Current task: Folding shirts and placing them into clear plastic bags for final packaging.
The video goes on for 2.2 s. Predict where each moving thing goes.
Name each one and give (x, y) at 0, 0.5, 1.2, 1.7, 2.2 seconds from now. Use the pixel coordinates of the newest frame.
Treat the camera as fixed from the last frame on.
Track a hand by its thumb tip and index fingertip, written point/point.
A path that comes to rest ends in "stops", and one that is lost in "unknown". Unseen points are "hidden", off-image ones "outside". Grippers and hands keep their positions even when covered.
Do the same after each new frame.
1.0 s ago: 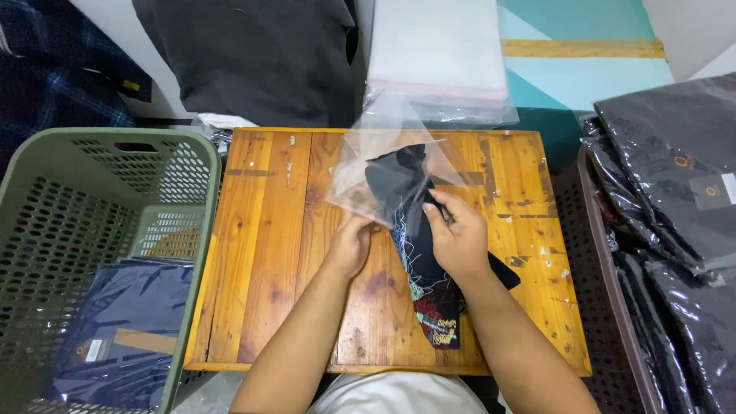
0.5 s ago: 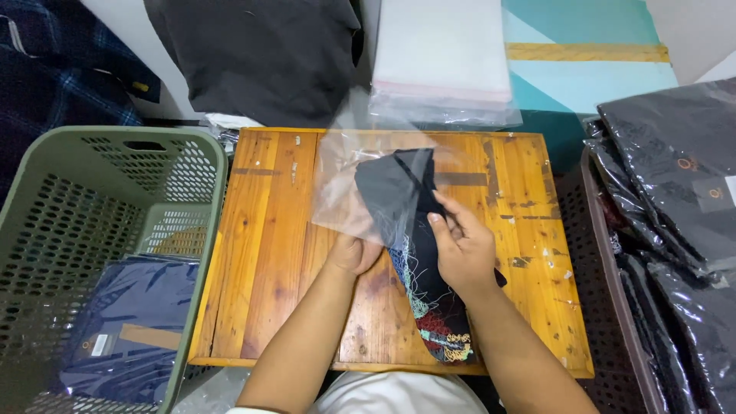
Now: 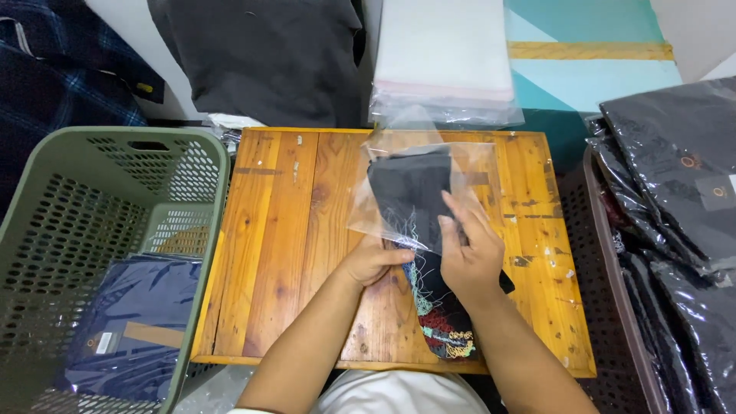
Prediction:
black shirt with colorful print: (428, 248) (437, 230) (446, 252) (431, 254) (432, 246)
clear plastic bag: (420, 184) (444, 167) (402, 158) (392, 158) (413, 184)
left hand: (415, 257)/(415, 214) (435, 263)/(418, 214) (454, 206)/(453, 191) (486, 246)/(487, 238) (369, 219)/(342, 213)
right hand: (446, 215)/(442, 196) (463, 208)/(463, 192) (433, 215)/(433, 203) (418, 223)/(422, 201) (387, 248)/(397, 200)

